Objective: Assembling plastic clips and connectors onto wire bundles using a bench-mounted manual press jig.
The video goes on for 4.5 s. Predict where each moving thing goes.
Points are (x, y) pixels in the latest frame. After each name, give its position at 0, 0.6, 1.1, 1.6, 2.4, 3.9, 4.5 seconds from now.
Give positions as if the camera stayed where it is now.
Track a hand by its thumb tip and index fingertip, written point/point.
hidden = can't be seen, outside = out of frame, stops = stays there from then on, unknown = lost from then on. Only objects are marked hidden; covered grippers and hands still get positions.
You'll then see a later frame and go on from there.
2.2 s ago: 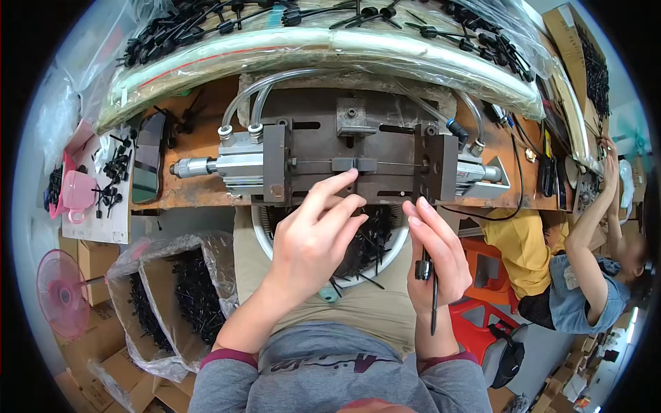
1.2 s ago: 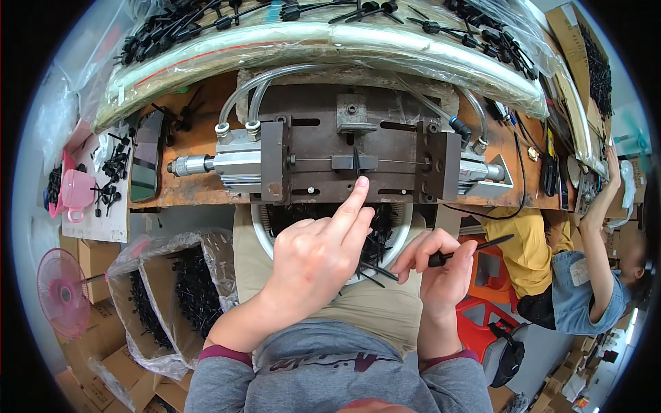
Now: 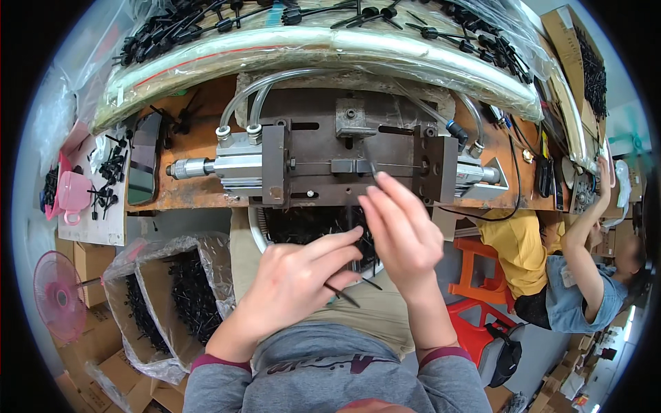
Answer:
black plastic stem with cap: (339, 293) (278, 268) (285, 252) (279, 289) (319, 277) hidden hidden
black plastic stem with cap: (374, 178) (357, 163) (332, 161) hidden hidden hidden hidden
bunch of black capped stems: hidden hidden hidden hidden (394, 20) (330, 13) outside
left hand: (351, 276)/(350, 253) (326, 288)/(315, 242) (288, 253)/(304, 238) (272, 256)/(295, 252) (316, 284)/(341, 288) (297, 281)/(284, 233) (285, 268)/(274, 226)
right hand: (369, 202)/(379, 190) (347, 219)/(352, 199) (330, 211)/(336, 202) (340, 221)/(350, 204) (349, 268)/(346, 250) (361, 6)/outside outside

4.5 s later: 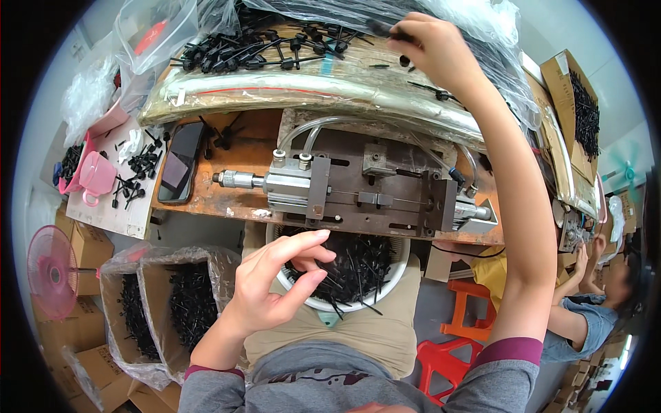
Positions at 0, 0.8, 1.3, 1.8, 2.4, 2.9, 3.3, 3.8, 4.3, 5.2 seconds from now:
bunch of black capped stems: (405, 39) (417, 215) (458, 202) (463, 237) (423, 242) (442, 243) (445, 248) (410, 248) (438, 228) (445, 240)
black plastic stem with cap: hidden hidden (365, 222) (376, 194) (376, 209) hidden hidden hidden hidden hidden
left hand: (319, 271)/(323, 232) (357, 260)/(372, 239) (360, 267)/(361, 245) (369, 245)/(372, 229) (397, 286)/(402, 256) (366, 249)/(371, 234) (367, 246)/(369, 228) (387, 298)/(407, 277) (370, 276)/(376, 259) (372, 244)/(373, 228)
right hand: (390, 44)/(396, 36) (407, 211)/(394, 204) (461, 192)/(453, 182) (445, 229)/(458, 217) (416, 249)/(419, 229) (439, 239)/(443, 227) (437, 248)/(445, 235) (402, 254)/(409, 231) (427, 229)/(439, 223) (436, 246)/(453, 240)

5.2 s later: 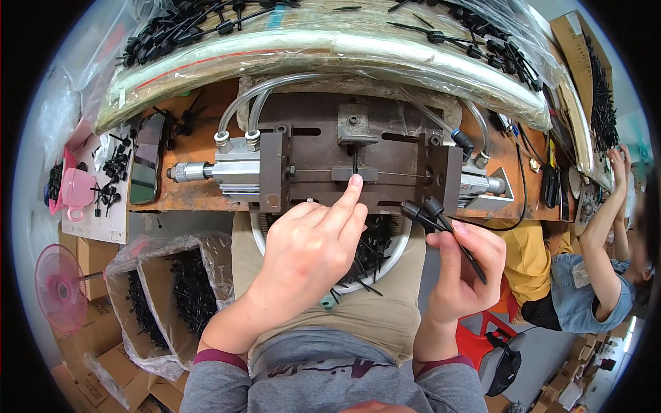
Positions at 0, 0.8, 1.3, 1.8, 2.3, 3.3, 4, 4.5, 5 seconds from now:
black plastic stem with cap: hidden (357, 199) (355, 172) (356, 201) hidden hidden hidden hidden hidden
black plastic stem with cap: hidden (402, 258) (408, 246) (402, 253) (358, 173) (355, 198) hidden hidden hidden
black plastic stem with cap: hidden hidden hidden hidden hidden (379, 208) (358, 166) (357, 184) hidden
black plastic stem with cap: hidden hidden hidden hidden hidden (411, 202) (434, 241) (387, 196) (358, 177)
left hand: (357, 229)/(356, 211) (346, 253)/(349, 233) (352, 231)/(353, 211) (361, 302)/(376, 283) (348, 236)/(349, 217) (367, 266)/(374, 239) (355, 230)/(355, 212) (352, 246)/(353, 228) (354, 274)/(348, 265)
right hand: (436, 233)/(457, 229) (415, 249)/(434, 204) (428, 243)/(443, 203) (404, 245)/(424, 202) (482, 59)/(478, 27) (370, 211)/(379, 207) (409, 269)/(435, 229) (384, 251)/(387, 237) (355, 232)/(360, 220)

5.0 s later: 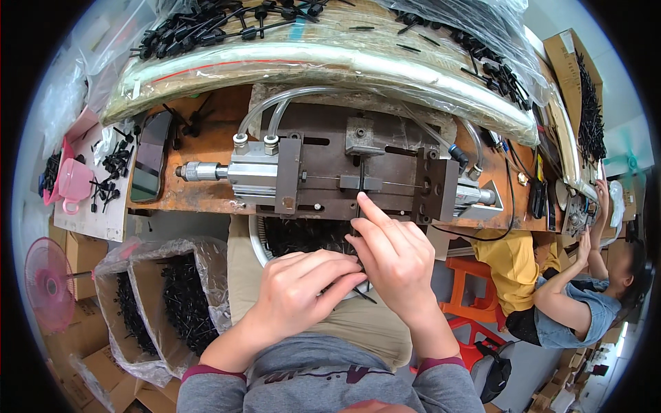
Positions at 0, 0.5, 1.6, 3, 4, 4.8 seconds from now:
black plastic stem with cap: hidden hidden hidden (334, 258) (346, 269) (356, 214)
small black brush tip: (430, 41) (430, 41) (430, 41) hidden (362, 252) (360, 191)
left hand: (356, 277)/(351, 268) (357, 291)/(357, 283) (339, 299)/(335, 295) (335, 298)/(331, 270) (327, 302)/(331, 287) (342, 283)/(344, 262)
right hand: (357, 238)/(363, 226) (360, 236)/(362, 223) (446, 40)/(443, 27) (377, 245)/(371, 231) (367, 228)/(353, 239) (399, 233)/(389, 206)

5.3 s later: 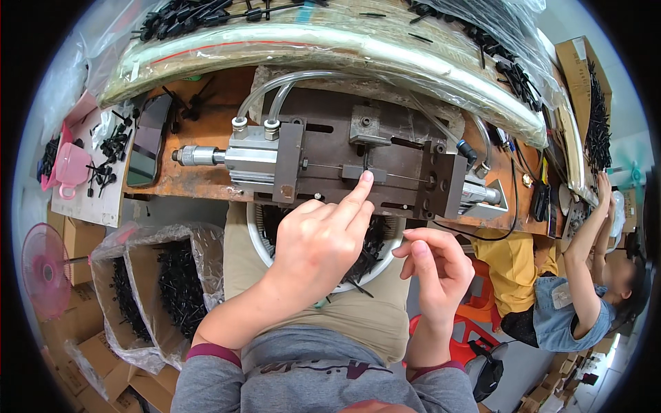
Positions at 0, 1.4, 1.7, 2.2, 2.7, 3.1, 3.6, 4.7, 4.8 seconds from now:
black plastic stem with cap: hidden (491, 75) (502, 49) (394, 159) (361, 233) (283, 225) hidden (327, 272) (327, 272)
black plastic stem with cap: hidden hidden hidden hidden (337, 232) (271, 224) hidden hidden hidden
small black brush tip: (420, 38) (420, 38) (420, 38) hidden hidden hidden hidden (337, 272) (338, 272)
left hand: (355, 229)/(360, 210) (365, 315)/(380, 274) (368, 306)/(380, 271) (384, 214)/(366, 141) (343, 235)/(364, 203) (273, 215)/(299, 238) (295, 223)/(297, 256) (318, 236)/(297, 267) (319, 236)/(297, 267)
right hand: (414, 243)/(408, 233) (504, 81)/(500, 72) (506, 50)/(503, 42) (437, 132)/(426, 120) (378, 233)/(378, 209) (430, 33)/(434, 32) (366, 215)/(357, 199) (344, 283)/(352, 278) (345, 283)/(352, 279)

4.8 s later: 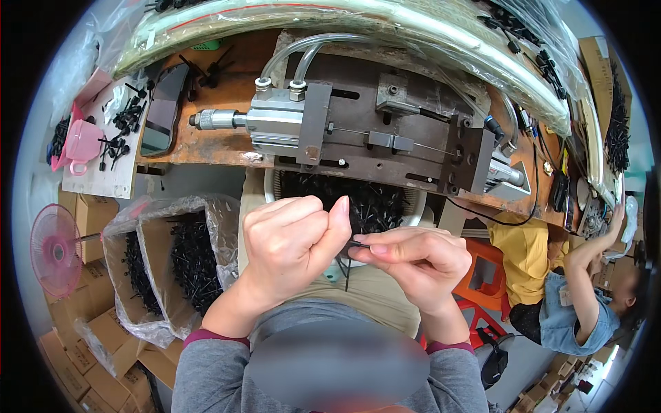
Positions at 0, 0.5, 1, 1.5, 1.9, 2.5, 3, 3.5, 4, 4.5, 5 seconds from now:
black plastic stem with cap: (349, 243) (355, 244) (398, 182) (393, 137) (392, 150) hidden hidden hidden hidden hidden hidden
black plastic stem with cap: hidden hidden hidden hidden hidden (336, 188) (348, 195) (374, 227) (376, 235) (384, 151) (391, 134)
small black brush tip: (359, 244) (362, 244) (404, 149) (393, 125) (393, 126) hidden hidden hidden hidden hidden hidden
small black brush tip: hidden hidden hidden hidden hidden hidden hidden (387, 203) (383, 221) (382, 135) (389, 125)
left hand: (342, 204)/(318, 236) (349, 207)/(326, 236) (377, 241)/(388, 212) (377, 200)/(382, 183) (395, 202)/(388, 190) (337, 196)/(356, 177) (333, 245)/(337, 202) (347, 271)/(359, 251) (347, 279)/(360, 255) (372, 215)/(379, 194) (379, 197)/(385, 180)
right hand: (366, 255)/(375, 251) (367, 249)/(371, 248) (440, 189)/(459, 153) (491, 157)/(492, 143) outside outside (374, 70)/(375, 47) (407, 171)/(385, 185) (394, 199)/(381, 202) (440, 199)/(438, 179) (543, 79)/(536, 67)

